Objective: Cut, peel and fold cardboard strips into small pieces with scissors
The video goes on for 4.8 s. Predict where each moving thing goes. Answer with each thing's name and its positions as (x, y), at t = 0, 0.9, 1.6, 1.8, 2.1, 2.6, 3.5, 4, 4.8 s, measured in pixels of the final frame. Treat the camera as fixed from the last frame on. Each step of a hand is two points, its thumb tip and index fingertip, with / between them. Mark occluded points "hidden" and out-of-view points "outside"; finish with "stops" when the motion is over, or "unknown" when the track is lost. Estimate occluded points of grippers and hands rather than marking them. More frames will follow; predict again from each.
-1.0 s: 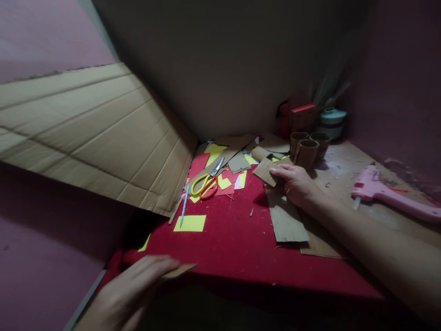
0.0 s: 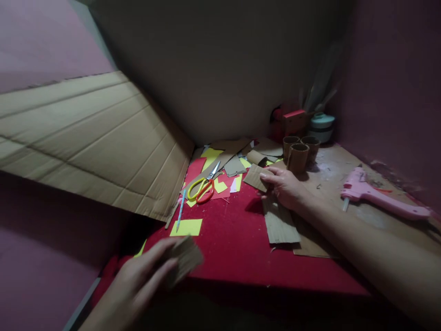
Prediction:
small flat cardboard scrap: hidden (225, 187) (225, 181) (227, 181) (201, 159) (194, 163) stops
short folded cardboard piece: (256, 178) (254, 182) (255, 181) (256, 181) (256, 181) (249, 184) stops
right hand: (259, 175)/(258, 173) (256, 177)/(255, 176) (256, 180)/(257, 174) (256, 180)/(257, 175) (256, 180)/(256, 175) (250, 184)/(251, 181) (251, 186)/(248, 180) (253, 193)/(243, 177) (258, 192)/(245, 177)

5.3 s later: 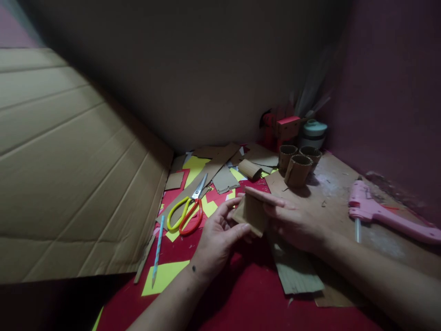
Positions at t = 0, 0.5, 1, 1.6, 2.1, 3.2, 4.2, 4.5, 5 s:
short folded cardboard piece: (252, 212) (257, 205) (253, 212) (251, 214) (249, 222) (226, 213) (228, 212) (229, 211) (228, 216)
long peeled cardboard strip: (296, 267) (296, 267) (296, 267) (296, 267) (296, 267) (296, 267) (292, 229) (288, 228) (274, 230)
left hand: (253, 225)/(245, 201) (250, 224)/(246, 223) (243, 215)/(246, 220) (241, 215)/(243, 214) (243, 220)/(241, 201) (231, 214)/(223, 191) (223, 202)/(224, 196) (222, 210)/(223, 204) (224, 216)/(224, 213)
right hand: (260, 208)/(244, 193) (262, 202)/(247, 193) (264, 214)/(243, 191) (260, 214)/(242, 195) (260, 222)/(238, 203) (271, 216)/(264, 196) (275, 204)/(274, 199) (272, 205)/(272, 193) (272, 210)/(263, 195)

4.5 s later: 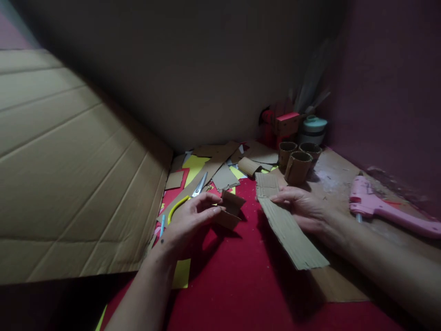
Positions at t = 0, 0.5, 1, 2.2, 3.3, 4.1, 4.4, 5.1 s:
short folded cardboard piece: (229, 210) (228, 214) (228, 205) (225, 201) (237, 225) (237, 242) stops
long peeled cardboard strip: (289, 225) (274, 228) (269, 224) (284, 216) (264, 210) (308, 198) (273, 214) (263, 221)
left hand: (222, 209)/(223, 203) (224, 215)/(225, 212) (222, 205)/(222, 204) (212, 199)/(217, 193) (236, 224)/(243, 211) (231, 212)/(234, 209) (223, 206)/(225, 197) (242, 233)/(256, 227)
right hand: (272, 202)/(272, 191) (273, 207)/(263, 193) (272, 210)/(260, 188) (265, 201)/(264, 198) (268, 190)/(263, 175) (271, 199)/(279, 203) (269, 187)/(272, 190) (266, 199)/(262, 175)

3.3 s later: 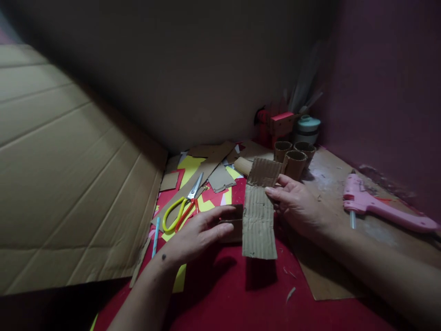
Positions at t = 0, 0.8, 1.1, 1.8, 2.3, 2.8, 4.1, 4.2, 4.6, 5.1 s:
short folded cardboard piece: (233, 225) (236, 240) stops
long peeled cardboard strip: (260, 210) (303, 197) (269, 214) (259, 221) (247, 212) (247, 217) (257, 222) (257, 222) (260, 227) (255, 230)
left hand: (232, 225)/(240, 211) (227, 212)/(230, 210) (219, 207)/(220, 198) (238, 234)/(252, 227) (237, 218)/(235, 222) (236, 218)/(231, 208) (249, 233)/(250, 231) (250, 233)/(249, 230) (248, 232)/(250, 238) (225, 220)/(228, 226)
right hand: (264, 190)/(259, 174) (267, 198)/(275, 202) (264, 186)/(268, 189) (262, 199)/(257, 175) (260, 205)/(250, 191) (269, 213)/(243, 196) (252, 229)/(254, 229) (251, 226)/(252, 225) (253, 219)/(252, 228) (250, 223)/(251, 232)

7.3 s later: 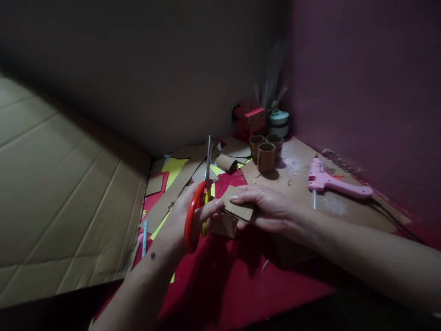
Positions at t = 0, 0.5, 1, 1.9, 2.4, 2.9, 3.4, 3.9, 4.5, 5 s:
long peeled cardboard strip: (238, 203) (224, 205) (218, 208) (223, 210) (221, 216) (222, 230) (224, 226) (229, 217) (228, 208) (245, 189)
red and yellow scissors: (203, 196) (188, 200) (183, 207) (187, 209) (184, 204) (184, 208) (189, 208) (195, 203) (193, 207) (200, 236)
left hand: (224, 197)/(216, 184) (212, 205)/(202, 182) (207, 212)/(195, 188) (213, 213)/(201, 191) (210, 201)/(198, 183) (211, 211)/(200, 189) (218, 215)/(207, 193) (224, 214)/(213, 191) (220, 209)/(208, 188) (209, 242)/(215, 220)
right hand: (229, 202)/(229, 199) (228, 195)/(212, 204) (229, 184)/(209, 195) (226, 201)/(224, 203) (224, 211)/(225, 215) (221, 211)/(229, 230) (221, 208)/(227, 226) (225, 202)/(229, 216) (221, 210)/(212, 208) (234, 190)/(232, 184)

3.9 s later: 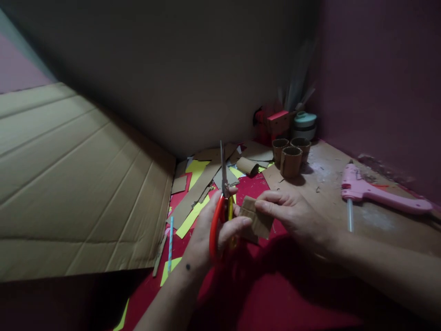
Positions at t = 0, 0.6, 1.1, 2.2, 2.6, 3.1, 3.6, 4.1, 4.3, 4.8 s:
long peeled cardboard strip: (256, 219) (256, 210) (273, 192) (271, 197) (271, 198) (264, 211) (263, 212) (257, 236) (256, 263) outside
red and yellow scissors: (224, 202) (225, 205) (231, 234) (237, 233) (237, 235) (238, 240) (238, 243) (236, 261) (234, 287) outside
left hand: (251, 215)/(239, 192) (247, 210)/(235, 189) (236, 242)/(242, 221) (236, 245)/(243, 225) (234, 250)/(244, 227) (241, 258)/(247, 229) (230, 258)/(241, 245) (226, 275)/(237, 265) (222, 314)/(231, 293) outside
right hand: (252, 203)/(255, 218) (249, 211)/(239, 208) (262, 192)/(259, 187) (260, 197)/(254, 188) (257, 197)/(253, 191) (254, 212)/(248, 208) (252, 213)/(246, 212) (245, 241)/(239, 234) (240, 270)/(236, 262) outside/(217, 327)

